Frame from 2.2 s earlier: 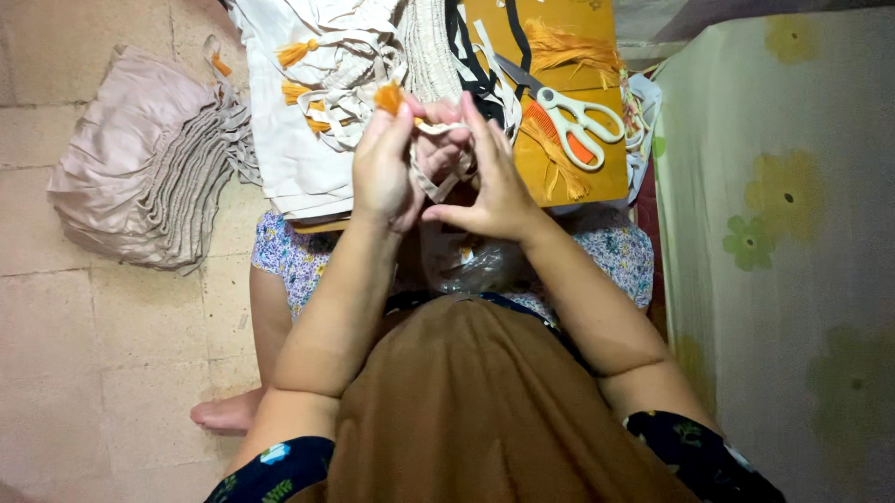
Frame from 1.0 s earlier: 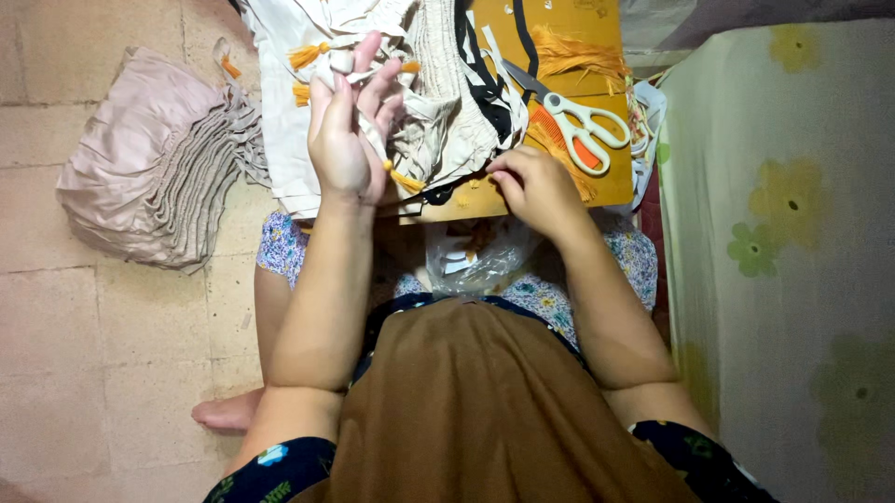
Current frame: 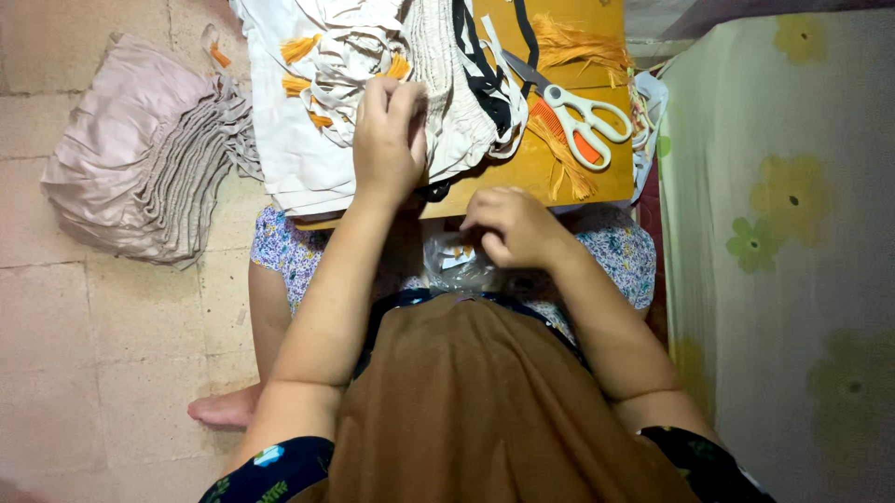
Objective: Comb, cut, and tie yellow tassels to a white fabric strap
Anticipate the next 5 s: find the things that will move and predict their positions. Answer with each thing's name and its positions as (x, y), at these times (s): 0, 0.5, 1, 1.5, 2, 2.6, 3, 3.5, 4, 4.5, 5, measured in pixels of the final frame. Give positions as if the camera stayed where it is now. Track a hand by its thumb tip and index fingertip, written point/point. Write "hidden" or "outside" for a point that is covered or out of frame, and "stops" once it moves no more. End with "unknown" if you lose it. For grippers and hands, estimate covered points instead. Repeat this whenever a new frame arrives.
plain white fabric strap: hidden hidden (461, 117) (459, 139) (434, 148) (437, 145) (445, 140) (448, 132) (437, 137) (448, 150) (423, 160)
left hand: (412, 123)/(420, 92) (479, 164)/(463, 115) (425, 128)/(462, 93) (429, 130)/(446, 116) (438, 118)/(440, 91) (442, 119)/(443, 92) (430, 123)/(433, 83) (406, 104)/(410, 75) (399, 93)/(397, 69) stops
right hand: (493, 236)/(467, 229) (489, 155)/(488, 132) (487, 123)/(480, 103) (492, 158)/(490, 153) (459, 142)/(456, 137) (431, 161)/(436, 154) (453, 163)/(458, 179) (484, 151)/(482, 177) (477, 186)/(487, 194) (509, 213)/(507, 209) (434, 132)/(437, 129)

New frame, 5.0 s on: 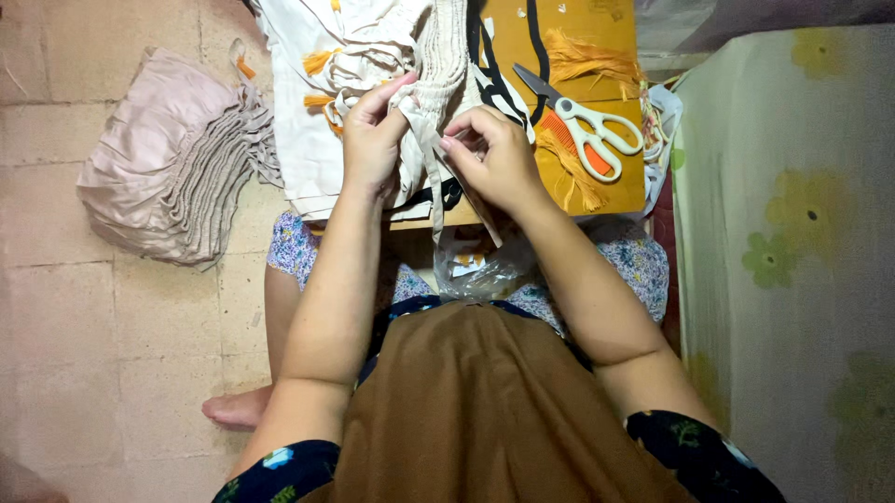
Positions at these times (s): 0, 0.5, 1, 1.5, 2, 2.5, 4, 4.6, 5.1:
plain white fabric strap: (435, 168) (434, 166) (435, 141) (440, 148) (449, 147) (460, 146) (544, 124) (554, 152) (538, 157)
left hand: (415, 100)/(410, 76) (416, 105)/(416, 76) (417, 105)/(416, 78) (419, 100)/(414, 76) (415, 104)/(411, 75) (417, 108)/(413, 81) (427, 117)/(424, 98) (450, 150)/(426, 95) (536, 172)/(539, 158)
right hand: (446, 140)/(449, 137) (438, 160)/(437, 149) (451, 168)/(467, 172) (462, 188)/(468, 185) (502, 201)/(487, 195) (506, 214)/(498, 197) (646, 124)/(654, 121) (630, 126)/(633, 125) (531, 154)/(530, 148)

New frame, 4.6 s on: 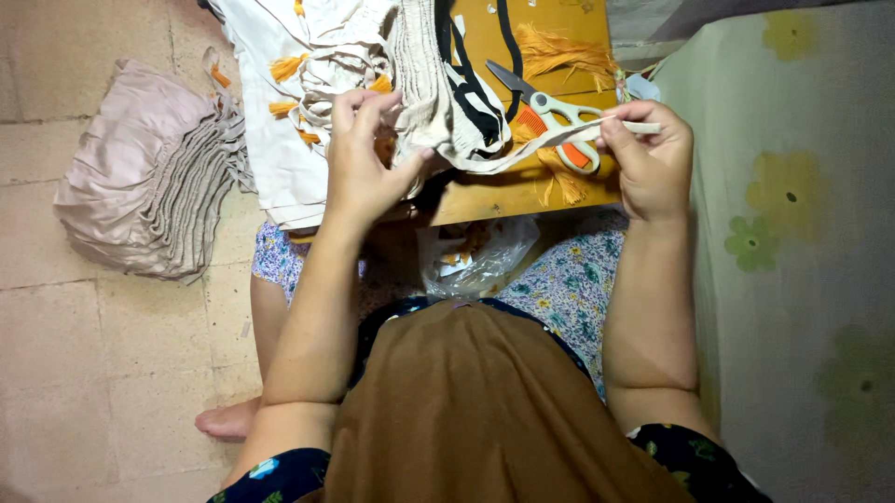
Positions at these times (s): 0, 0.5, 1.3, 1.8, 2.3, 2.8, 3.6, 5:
plain white fabric strap: (531, 148) (513, 155) (502, 160) (496, 161) (456, 130) (452, 164) (459, 172) (430, 149)
white-handled scissors: (550, 109) (550, 109) (550, 109) (550, 110) (545, 170) (488, 187) (486, 194) (554, 118)
left hand: (427, 151)/(399, 97) (512, 170)/(515, 156) (488, 172)/(490, 187) (480, 170)/(489, 186) (440, 136)/(456, 148) (442, 160)/(458, 159) (461, 175)/(463, 189) (423, 147)/(428, 150)
right hand: (605, 118)/(608, 116) (506, 152)/(505, 146) (571, 122)/(563, 113) (570, 149)/(580, 109) (540, 227)/(550, 162) (501, 234)/(490, 183) (495, 237)/(490, 190) (471, 174)/(471, 166)

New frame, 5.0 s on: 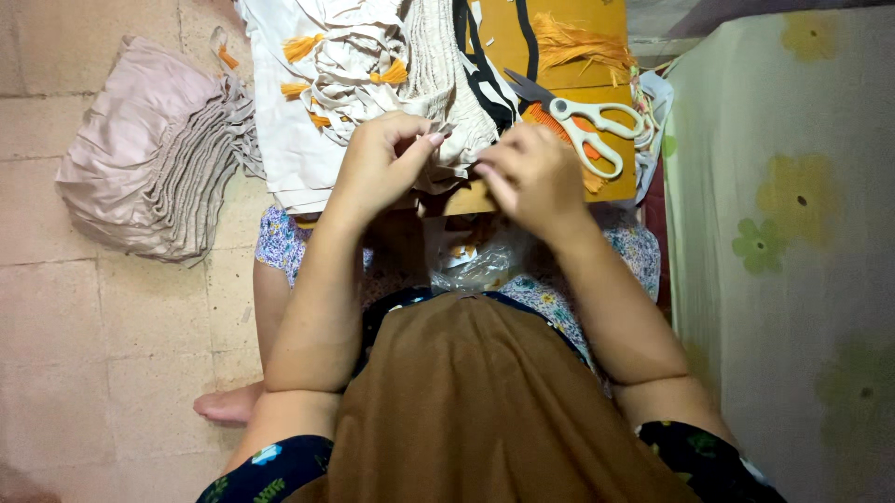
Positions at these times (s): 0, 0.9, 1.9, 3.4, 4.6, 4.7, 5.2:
plain white fabric strap: (443, 140) (445, 154) (458, 163) (461, 122) hidden hidden (465, 161)
bundle of yellow threads: (587, 176) (587, 176) (540, 141) (491, 128) (475, 174) (475, 171) (383, 135)
left hand: (437, 138)/(442, 141) (433, 125)/(433, 145) (412, 105)/(412, 99) (495, 149)/(498, 149) (482, 134)/(489, 129) (473, 129)/(483, 130) (368, 104)/(382, 113)
right hand: (483, 167)/(483, 159) (452, 182)/(462, 174) (543, 161)/(551, 156) (497, 140)/(503, 145) (502, 140)/(503, 146) (501, 142)/(498, 141) (588, 131)/(594, 131)

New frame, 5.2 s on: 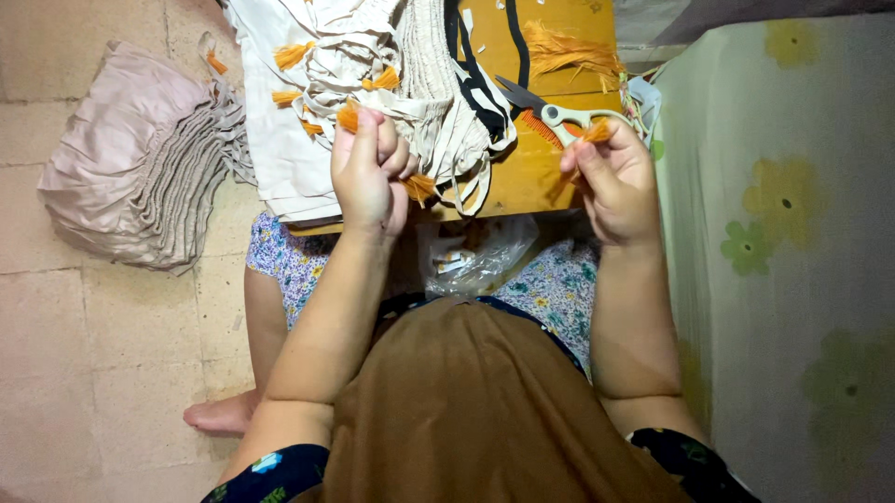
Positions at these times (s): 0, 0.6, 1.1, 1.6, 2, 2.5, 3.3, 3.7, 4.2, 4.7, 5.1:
plain white fabric strap: (459, 168) hidden hidden (475, 197) (472, 199) (473, 202) (464, 189) (455, 164) (475, 178) stops
bundle of yellow threads: (380, 148) (465, 171) (482, 145) (486, 134) (472, 142) (470, 156) (465, 157) (368, 116) (443, 150) (539, 164) (531, 164)
left hand: (361, 111)/(374, 120) (432, 131)/(481, 122) (473, 161)/(479, 161) (480, 165)/(469, 139) (461, 151)/(466, 150) (462, 145)/(466, 148) (453, 142)/(457, 142) (369, 113)/(375, 122) (442, 136)/(454, 137) (457, 143)/(466, 129) (460, 145)/(467, 130)
right hand: (580, 138)/(586, 137) (483, 165)/(483, 157) (485, 141)/(490, 116) (487, 141)/(489, 140) (478, 147)/(472, 151) (478, 146)/(477, 150) (491, 141)/(490, 144) (568, 137)/(575, 137) (483, 168)/(485, 152) (554, 148)/(561, 146) (540, 155)/(549, 150)

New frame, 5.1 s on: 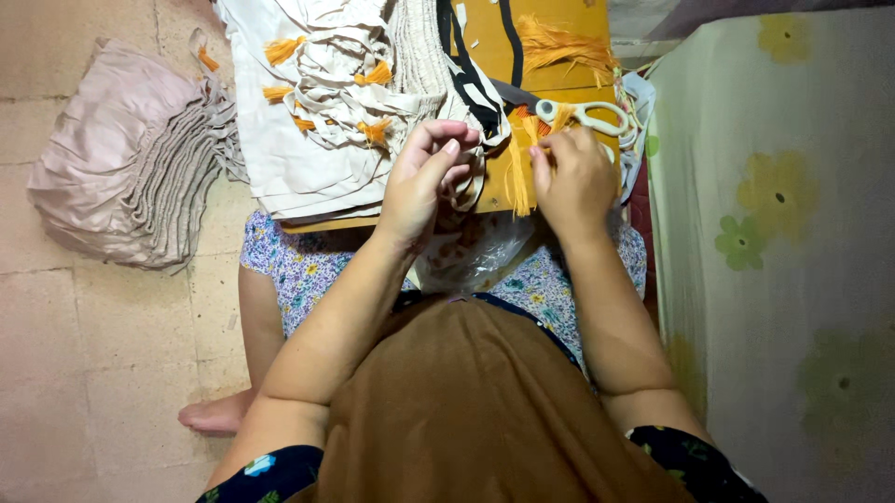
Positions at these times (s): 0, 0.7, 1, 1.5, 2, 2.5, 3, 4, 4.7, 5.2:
plain white fabric strap: (473, 175) (454, 138) (453, 134) hidden hidden hidden hidden hidden (473, 180) hidden
bundle of yellow threads: (526, 161) (506, 139) (509, 138) (459, 141) (448, 133) (454, 133) (480, 135) (489, 140) (489, 149) (500, 166)
left hand: (454, 143)/(461, 127) (507, 168)/(510, 157) (504, 158)/(510, 173) (450, 114)/(481, 109) (435, 114)/(469, 112) (445, 120)/(476, 113) (478, 142)/(480, 141) (481, 154)/(488, 158) (449, 154)/(465, 128) (485, 156)/(507, 153)
right hand: (535, 152)/(544, 147) (514, 141)/(516, 156) (502, 128)/(494, 146) (497, 151)/(499, 152) (468, 173)/(477, 172) (467, 159)/(474, 155) (498, 144)/(495, 142) (512, 147)/(504, 138) (507, 170)/(503, 156) (501, 175)/(498, 167)

